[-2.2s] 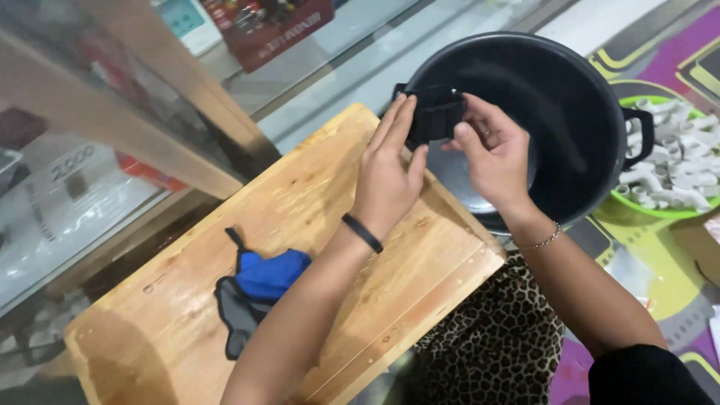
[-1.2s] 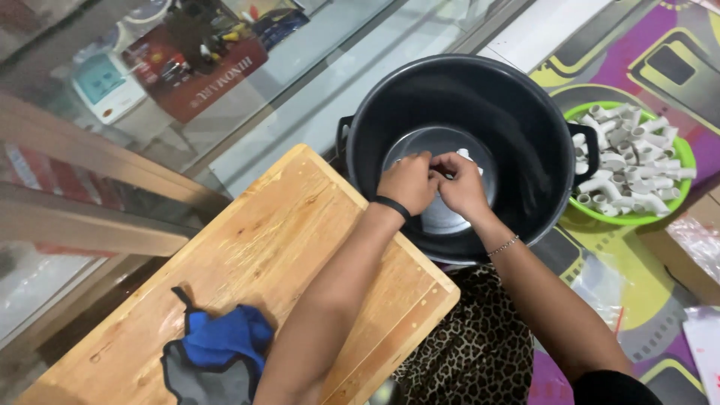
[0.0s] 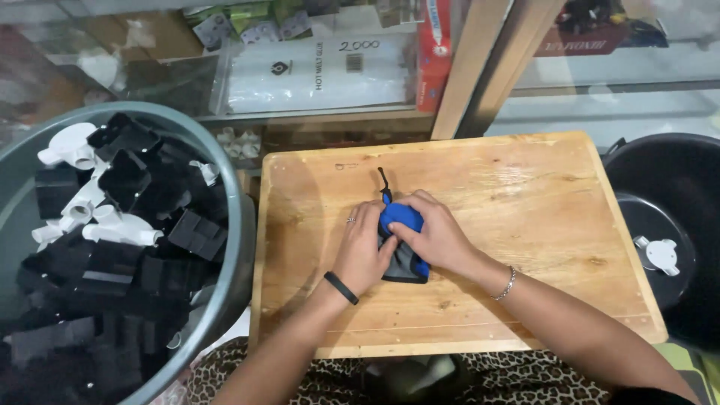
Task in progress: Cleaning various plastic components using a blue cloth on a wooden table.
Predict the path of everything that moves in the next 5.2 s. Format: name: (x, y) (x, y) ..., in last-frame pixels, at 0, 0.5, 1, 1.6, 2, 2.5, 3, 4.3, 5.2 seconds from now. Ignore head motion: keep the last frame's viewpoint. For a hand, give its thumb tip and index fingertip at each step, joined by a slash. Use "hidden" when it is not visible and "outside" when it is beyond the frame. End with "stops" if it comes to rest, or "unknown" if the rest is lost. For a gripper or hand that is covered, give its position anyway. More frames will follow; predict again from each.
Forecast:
blue and grey cloth: (402, 236) (365, 206) (125, 184) (126, 196) (126, 202) (153, 161) (296, 134) (448, 207) (446, 208)
white round junction box: hidden hidden hidden hidden hidden (111, 187) (254, 164) (422, 201) (423, 202)
left hand: (394, 237)/(388, 210) (327, 216)/(333, 203) (135, 228)/(114, 195) (129, 232)/(126, 192) (125, 227)/(130, 210) (109, 174)/(99, 165) (269, 171)/(250, 113) (430, 219)/(426, 180) (436, 231)/(431, 186)
right hand: (392, 225)/(391, 205) (349, 199)/(377, 188) (122, 187)/(103, 172) (121, 215)/(120, 191) (118, 221)/(130, 195) (132, 170)/(148, 147) (279, 131)/(294, 115) (437, 220)/(441, 189) (433, 218)/(436, 196)

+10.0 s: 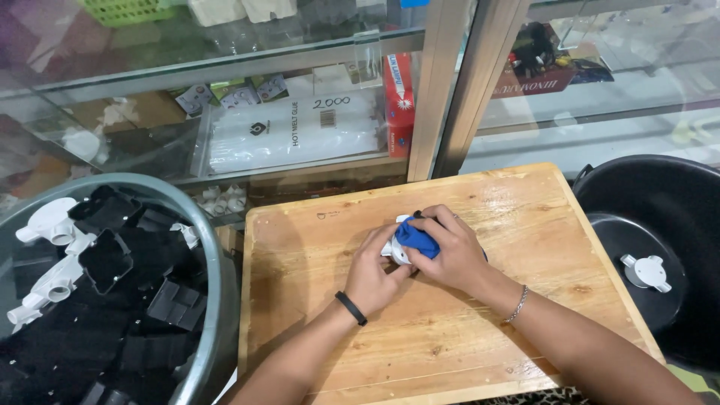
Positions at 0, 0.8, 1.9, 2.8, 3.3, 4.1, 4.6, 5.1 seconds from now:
blue and grey cloth: (417, 239) (412, 250) (363, 254) (336, 260) (435, 240) (545, 244) (549, 255) (541, 248)
white round junction box: (397, 243) (394, 235) (343, 253) (318, 261) (416, 231) (520, 239) stops
left hand: (414, 267)/(404, 225) (408, 264)/(399, 222) (365, 274)/(347, 237) (345, 276)/(325, 244) (436, 257)/(428, 219) (526, 265)/(533, 227) (529, 267)/(535, 228) (531, 264)/(538, 223)
right hand: (407, 248)/(411, 226) (398, 262)/(402, 238) (353, 267)/(352, 241) (329, 272)/(324, 246) (427, 248)/(423, 222) (533, 245)/(540, 223) (531, 259)/(537, 236) (527, 252)/(534, 230)

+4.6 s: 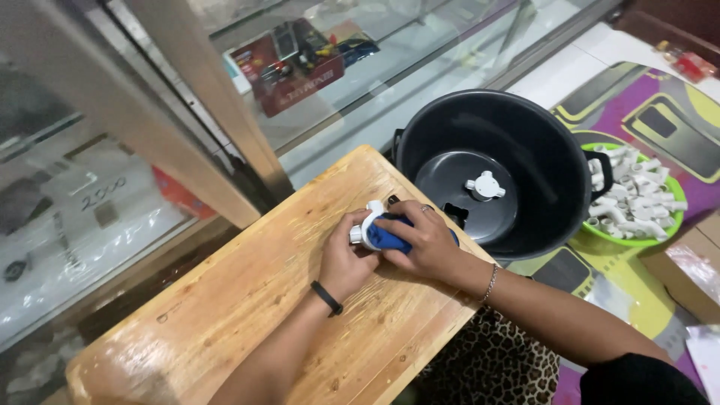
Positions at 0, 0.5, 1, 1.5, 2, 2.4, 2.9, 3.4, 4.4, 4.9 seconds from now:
blue and grey cloth: (391, 233) (384, 229) (388, 224) (383, 220) (382, 226) (395, 226) (399, 211) (391, 220) (396, 233) (378, 231)
white round junction box: (368, 227) (365, 225) (367, 226) (364, 221) (364, 213) (378, 209) (381, 213) (371, 209) (380, 207) (357, 236)
left hand: (384, 250)/(373, 213) (384, 248)/(371, 209) (384, 248)/(371, 211) (382, 241)/(369, 205) (376, 239)/(367, 202) (385, 241)/(380, 198) (395, 237)/(384, 199) (389, 232)/(370, 197) (394, 233)/(380, 200) (384, 257)/(364, 224)
right hand: (380, 245)/(376, 221) (376, 238)/(372, 216) (380, 232)/(375, 208) (377, 226)/(370, 204) (376, 236)/(370, 215) (386, 234)/(383, 213) (394, 219)/(390, 197) (388, 229)/(379, 206) (389, 240)/(382, 222) (373, 241)/(366, 219)

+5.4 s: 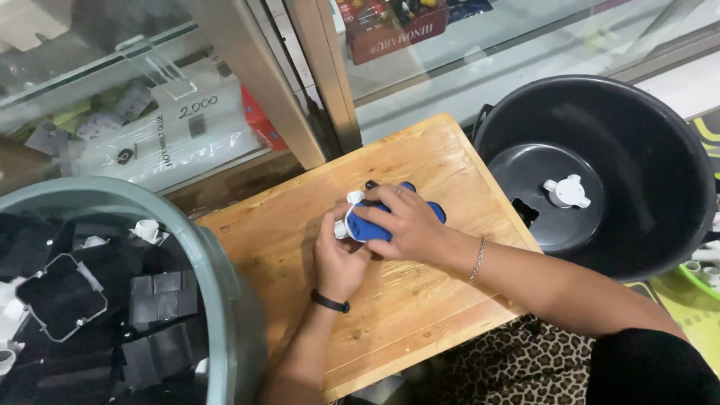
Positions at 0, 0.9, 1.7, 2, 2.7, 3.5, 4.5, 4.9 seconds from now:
blue and grey cloth: (370, 224) (348, 225) (350, 222) (350, 230) (353, 232) (360, 227) (363, 225) (359, 232)
white round junction box: (351, 218) (329, 216) (332, 222) (331, 219) (335, 216) stops
left hand: (373, 239)/(351, 206) (351, 235)/(330, 204) (357, 239)/(335, 204) (348, 238)/(332, 204) (352, 240)/(335, 202) (364, 244)/(345, 206) (363, 242)/(343, 206) (358, 240)/(338, 205)
right hand: (360, 238)/(355, 212) (344, 236)/(336, 215) (344, 230)/(338, 211) (344, 241)/(337, 219) (345, 243)/(337, 222) (352, 242)/(347, 214) (355, 240)/(350, 215) (345, 251)/(342, 223)

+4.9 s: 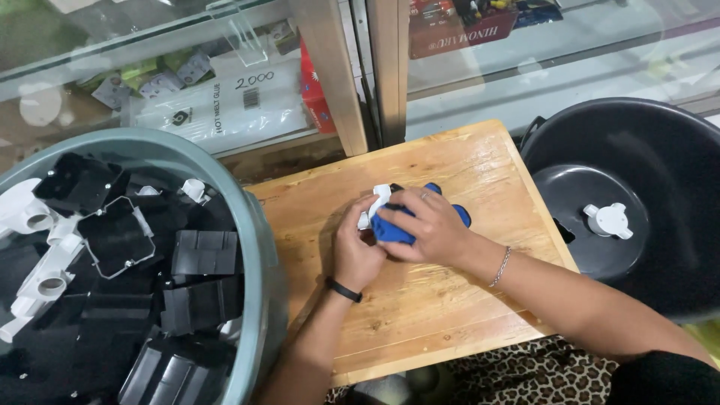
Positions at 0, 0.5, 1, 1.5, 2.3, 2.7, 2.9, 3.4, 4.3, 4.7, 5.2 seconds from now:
blue and grey cloth: (394, 226) (402, 216) (403, 215) (406, 212) (409, 210) (422, 201) (405, 220) (412, 211) (404, 223) (403, 230) (402, 232)
white round junction box: (376, 208) (375, 211) (374, 216) (377, 219) (378, 222) (379, 219) (374, 223) (381, 222) (379, 214) stops
left hand: (390, 235)/(377, 196) (390, 231)/(372, 193) (390, 231)/(364, 197) (393, 234)/(365, 207) (396, 229)/(379, 204) (393, 228)/(381, 203) (392, 228)/(380, 203) (394, 232)/(382, 206) (389, 229)/(379, 208) (391, 228)/(383, 206) (386, 226)/(382, 201)
right hand: (378, 242)/(379, 215) (392, 229)/(389, 202) (390, 226)/(394, 203) (390, 215)/(395, 198) (396, 207)/(392, 192) (410, 207)/(406, 189) (396, 229)/(390, 204) (403, 214)/(397, 194) (389, 234)/(394, 207) (388, 238)/(388, 216) (387, 239)/(388, 219)

